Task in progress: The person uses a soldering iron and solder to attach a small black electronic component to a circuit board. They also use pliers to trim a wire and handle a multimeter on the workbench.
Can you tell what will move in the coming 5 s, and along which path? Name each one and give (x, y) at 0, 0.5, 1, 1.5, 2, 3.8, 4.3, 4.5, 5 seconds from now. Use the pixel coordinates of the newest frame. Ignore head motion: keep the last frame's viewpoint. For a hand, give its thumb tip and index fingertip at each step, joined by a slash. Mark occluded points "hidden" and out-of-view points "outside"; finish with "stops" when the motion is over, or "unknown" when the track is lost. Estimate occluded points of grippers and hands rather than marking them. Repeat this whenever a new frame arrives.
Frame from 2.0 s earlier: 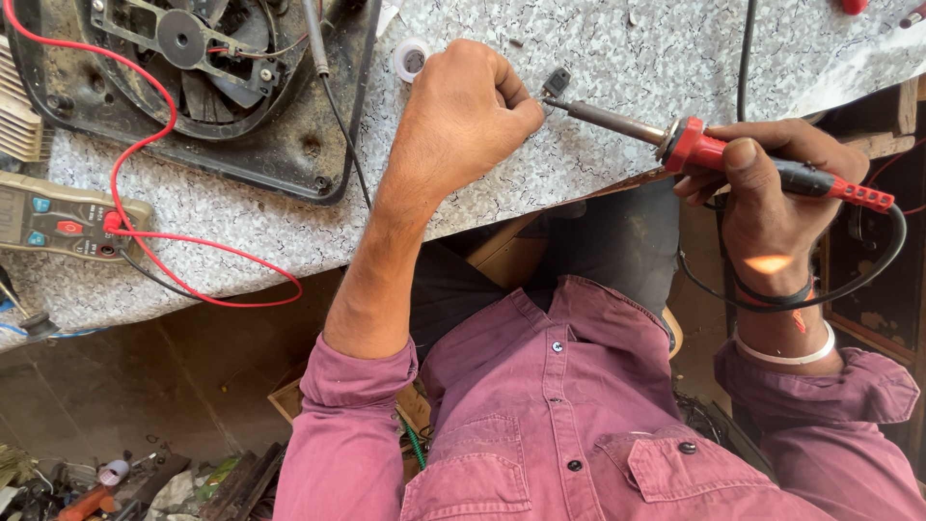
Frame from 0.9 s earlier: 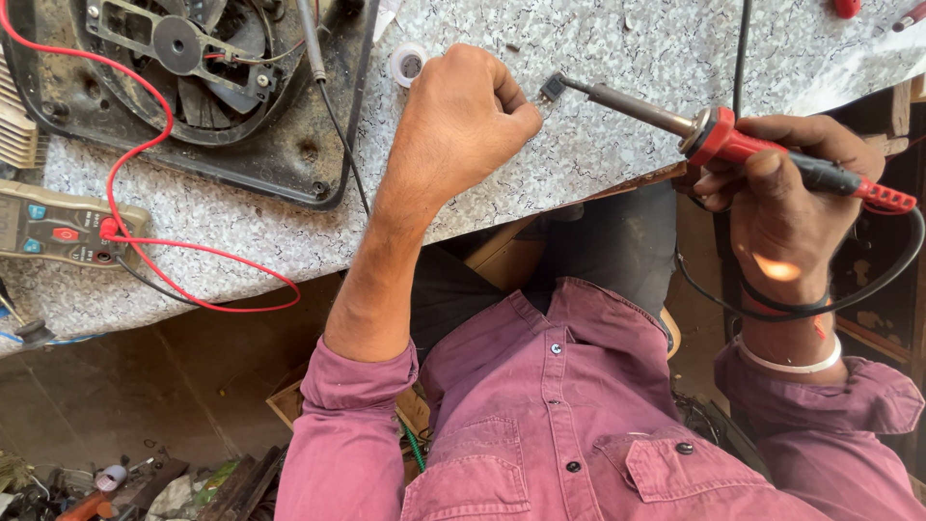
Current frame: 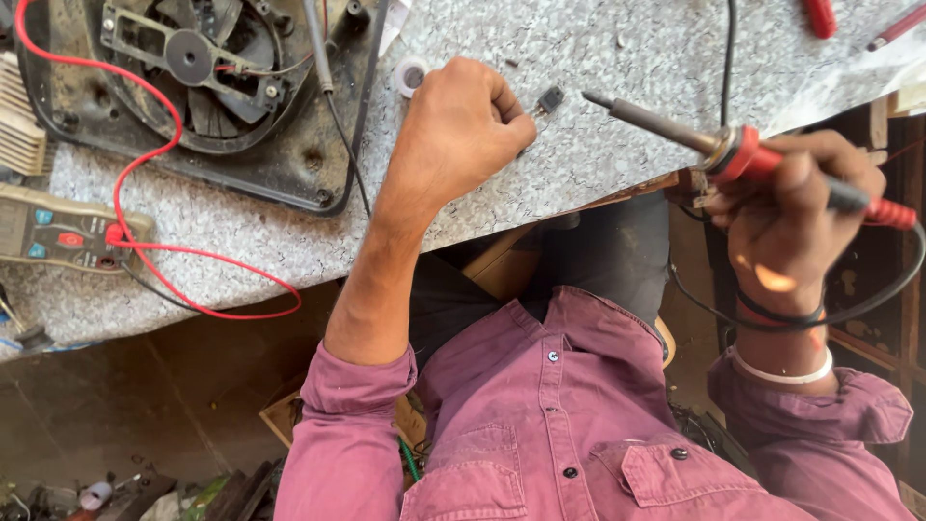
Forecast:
red and black soldering iron: (750, 158) (690, 183) (681, 186) (688, 183) (708, 165) hidden (911, 116) outside (922, 124)
left hand: (519, 125)/(511, 129) (522, 125)/(514, 129) (526, 125)/(513, 127) (523, 121)/(512, 125) (519, 119)/(508, 118) (484, 153)/(477, 131) (572, 96)/(591, 67) (572, 84)/(590, 61) (528, 116)/(517, 116)
right hand: (807, 158)/(763, 174) (700, 187)/(700, 174) (677, 191)/(689, 165) (688, 187)/(698, 171) (720, 181)/(719, 154) outside/(908, 115) outside/(874, 151) outside/(891, 150) outside/(877, 156)

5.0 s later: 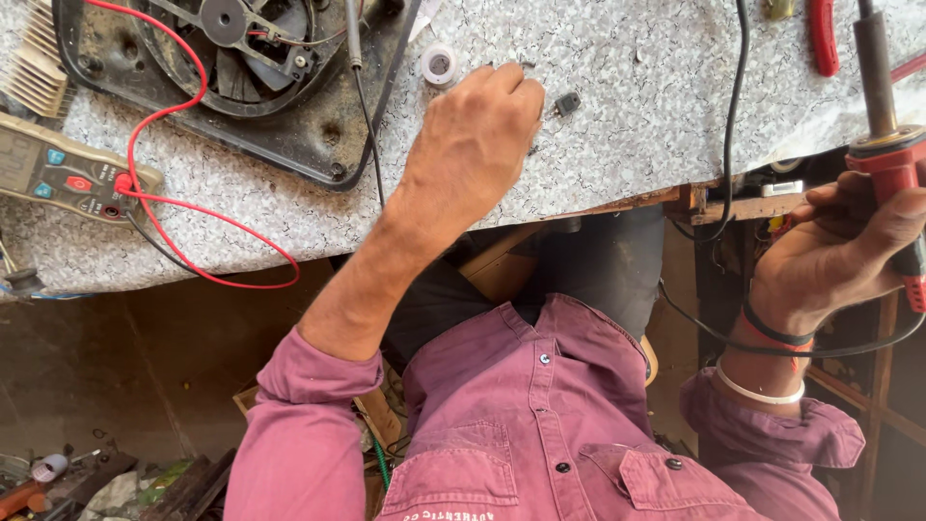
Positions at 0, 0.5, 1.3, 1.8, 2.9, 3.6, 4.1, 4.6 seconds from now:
red and black soldering iron: (891, 164) (882, 165) (869, 168) (865, 167) (824, 178) (798, 157) (738, 138) (717, 142)
small black transistor with legs: (567, 104) (567, 104) (556, 103) (559, 99) (561, 83) (503, 115) (521, 126) (520, 121)
left hand: (531, 116)/(520, 114) (548, 89)/(540, 79) (565, 95)/(573, 79) (557, 103)/(573, 80) (567, 71)/(572, 71) (514, 133)/(508, 103) (524, 140)/(517, 114) (525, 134)/(521, 111)
right hand: (908, 220)/(850, 191) (897, 223)/(839, 192) (894, 226)/(834, 193) (878, 224)/(827, 196) (841, 226)/(805, 197) (818, 200)/(800, 161) (761, 160)/(763, 148) (737, 159)/(748, 152)

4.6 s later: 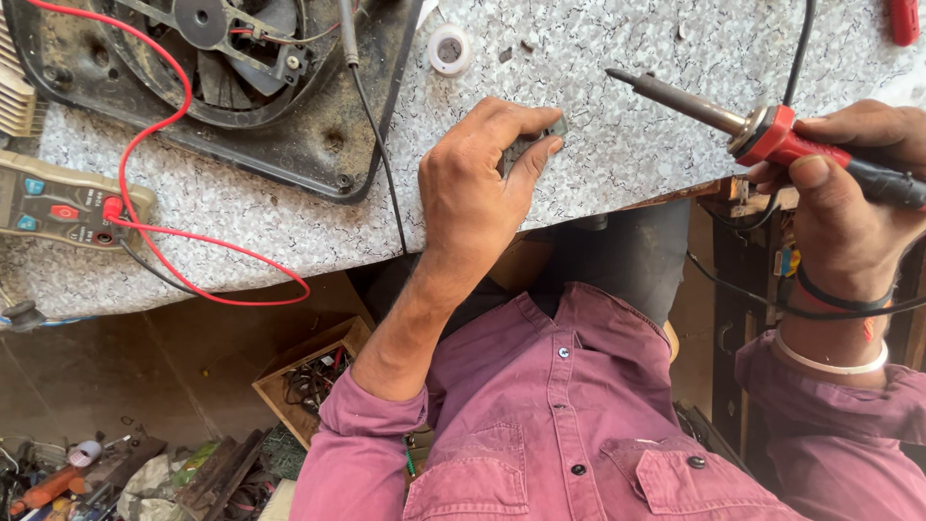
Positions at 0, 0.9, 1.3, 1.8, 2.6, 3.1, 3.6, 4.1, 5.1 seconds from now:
red and black soldering iron: (778, 142) (761, 159) (756, 156) (760, 158) (751, 147) (749, 142) (749, 148) (749, 150) (791, 152)
left hand: (561, 142)/(556, 117) (552, 132)/(544, 105) stops
right hand: (805, 165)/(812, 151) (774, 175)/(788, 161) (780, 167)/(786, 155) (785, 170)/(786, 159) (787, 148)/(778, 143) (789, 140)/(776, 140) (781, 151)/(779, 145) (781, 152)/(776, 144) (850, 177)/(816, 160)

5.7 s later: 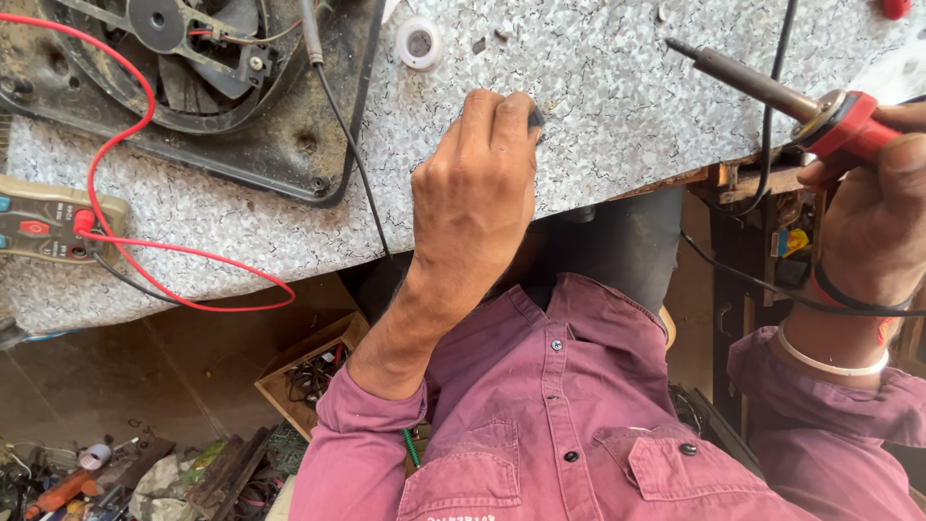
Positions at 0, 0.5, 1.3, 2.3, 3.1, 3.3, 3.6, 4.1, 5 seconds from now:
small black transistor with legs: (535, 119) (513, 122) (529, 119) (535, 120) (529, 112) (524, 109) stops
left hand: (540, 131)/(522, 107) (524, 134)/(519, 109) (534, 135)/(528, 107) (537, 132)/(531, 105) (529, 128)/(526, 95) (522, 124)/(525, 90) (511, 118)/(520, 67) (506, 118)/(490, 45) (485, 122)/(469, 67)
right hand: (910, 162)/(863, 144) outside outside (573, 116)/(586, 104) (588, 115)/(596, 65) (592, 117)/(588, 77) (607, 107)/(594, 72) (636, 105)/(606, 71) (734, 103)/(713, 113)

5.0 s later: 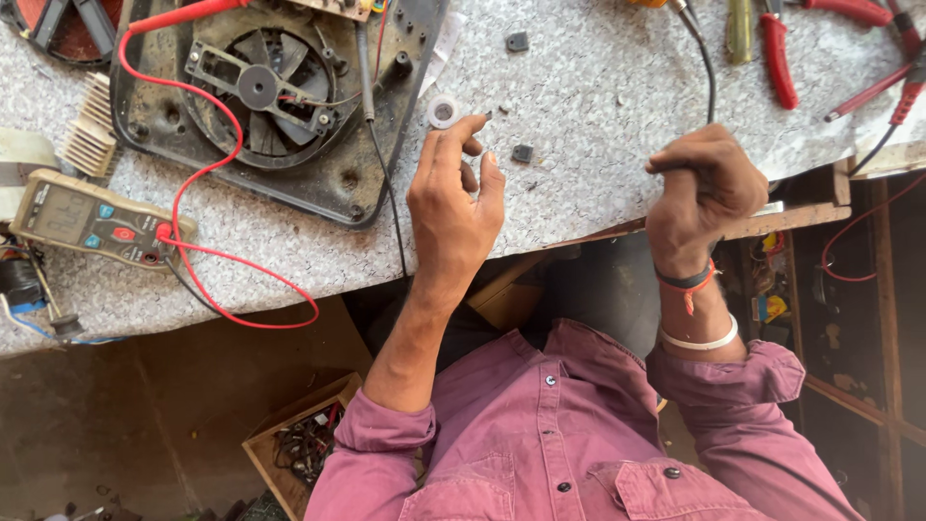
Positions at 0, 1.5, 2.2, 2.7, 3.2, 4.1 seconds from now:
left hand: (492, 159)/(482, 118) (557, 121)/(557, 86) (559, 114)/(554, 110) (563, 99)/(554, 91) (570, 111)/(563, 94) (573, 117)/(568, 96)
right hand: (681, 151)/(665, 156) (582, 96)/(591, 79) (573, 116)/(592, 93) (572, 117)/(583, 97) (578, 114)/(584, 95) (587, 108)/(593, 97)

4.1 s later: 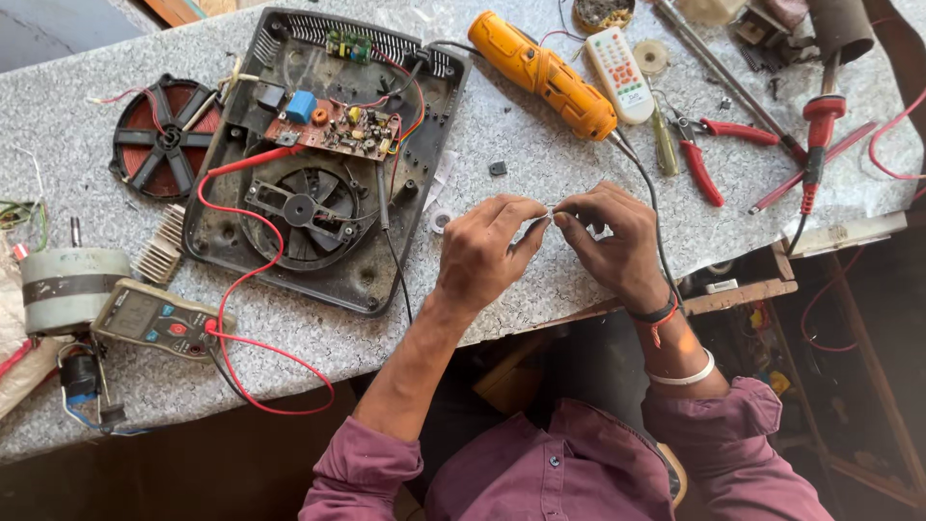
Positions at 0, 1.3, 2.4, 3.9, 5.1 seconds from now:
short thin piece of solder wire: (547, 214) (540, 225) (524, 225) (555, 215) hidden
left hand: (545, 224)/(538, 209) (536, 226)/(534, 218) (515, 222)/(510, 220) (551, 224)/(544, 214) (369, 512)/(362, 492)
right hand: (557, 217)/(560, 208) (544, 237)/(549, 219) (535, 248)/(543, 228) (558, 216)/(567, 212) (370, 503)/(375, 479)

